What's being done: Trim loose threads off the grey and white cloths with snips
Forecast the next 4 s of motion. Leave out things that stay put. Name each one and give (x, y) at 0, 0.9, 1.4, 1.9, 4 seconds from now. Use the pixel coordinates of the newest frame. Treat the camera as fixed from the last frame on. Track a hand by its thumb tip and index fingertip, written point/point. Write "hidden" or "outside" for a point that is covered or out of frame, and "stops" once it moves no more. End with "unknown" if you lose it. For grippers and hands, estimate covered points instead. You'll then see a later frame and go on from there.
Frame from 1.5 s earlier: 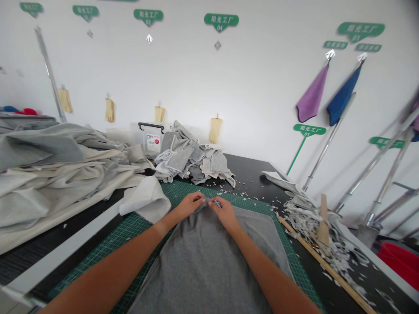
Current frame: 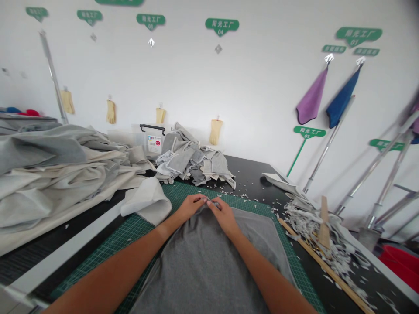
grey cloth: (209, 263) (210, 264) (209, 264) (210, 264) (257, 210)
blue thread snips: (216, 205) (215, 205) (216, 203) (217, 201) (366, 133)
left hand: (207, 200)/(209, 201) (208, 202)/(209, 204) (209, 201)/(210, 205) (210, 201)/(210, 202) (201, 162)/(208, 163)
right hand: (210, 202)/(210, 205) (211, 203)/(210, 208) (213, 201)/(212, 208) (212, 202)/(214, 207) (337, 141)/(364, 154)

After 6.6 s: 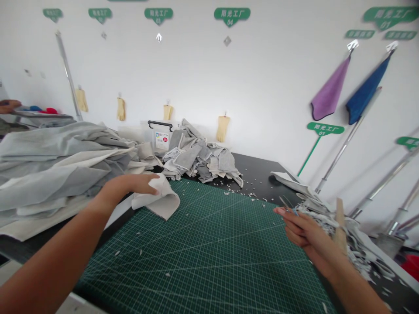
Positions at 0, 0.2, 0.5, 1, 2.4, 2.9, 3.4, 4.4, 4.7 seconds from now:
white cloth with seams: hidden hidden (186, 208) (236, 224) (230, 250) (240, 255) (235, 257) (232, 247) (233, 249)
blue thread snips: (289, 207) (289, 208) (280, 210) (276, 231) (278, 212) (278, 223) (272, 219) (260, 224) (262, 225)
right hand: (281, 210)/(283, 218) (282, 211)/(281, 218) (272, 213)/(270, 217) (263, 227)/(263, 210) (271, 213)/(291, 231) (271, 222)/(271, 229) (265, 219)/(265, 226) (254, 224)/(261, 235) (259, 222)/(266, 237)

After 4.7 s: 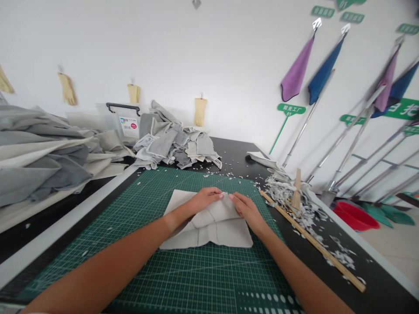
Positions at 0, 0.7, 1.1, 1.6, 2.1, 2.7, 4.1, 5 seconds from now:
right hand: (233, 196)/(239, 207) (231, 200)/(231, 206) stops

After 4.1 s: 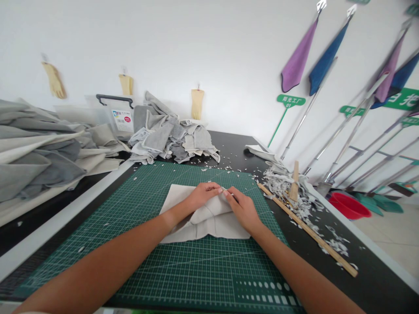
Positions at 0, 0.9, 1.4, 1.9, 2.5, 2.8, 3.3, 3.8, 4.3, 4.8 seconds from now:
white cloth with seams: (209, 218) (210, 219) (211, 218) (226, 200) (216, 210) (213, 216) (210, 224) (209, 233) stops
blue thread snips: (230, 194) (230, 192) (237, 191) (250, 179) (268, 163) (237, 175) (209, 184) (213, 182) (213, 183) (210, 184)
left hand: (222, 190)/(222, 194) (222, 190)/(223, 194) (225, 195)/(224, 197) (200, 180)/(196, 183) (194, 156)/(197, 157) (196, 172)/(196, 174) (201, 181)/(203, 183) (203, 183)/(203, 186) (200, 180)/(203, 183) (199, 179)/(203, 182)

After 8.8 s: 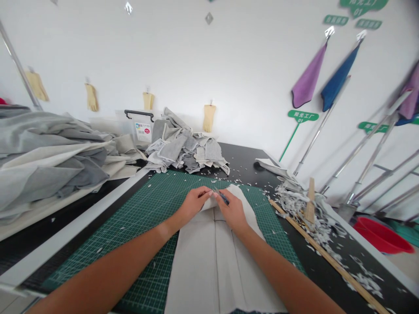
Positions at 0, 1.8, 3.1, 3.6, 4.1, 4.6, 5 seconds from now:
white cloth with seams: (217, 249) (253, 162) (232, 230) (109, 114) (78, 157) (76, 164) (82, 165)
blue thread snips: (223, 197) (381, 107) hidden (281, 199) (271, 198) (256, 200) (253, 202)
left hand: (212, 193)/(214, 196) (177, 141)/(176, 152) (219, 229)/(219, 221) (98, 132)/(93, 112) (111, 171)/(111, 168) (115, 168)/(112, 164) (119, 172)/(118, 170)
right hand: (218, 194)/(216, 196) (356, 109)/(352, 115) unknown

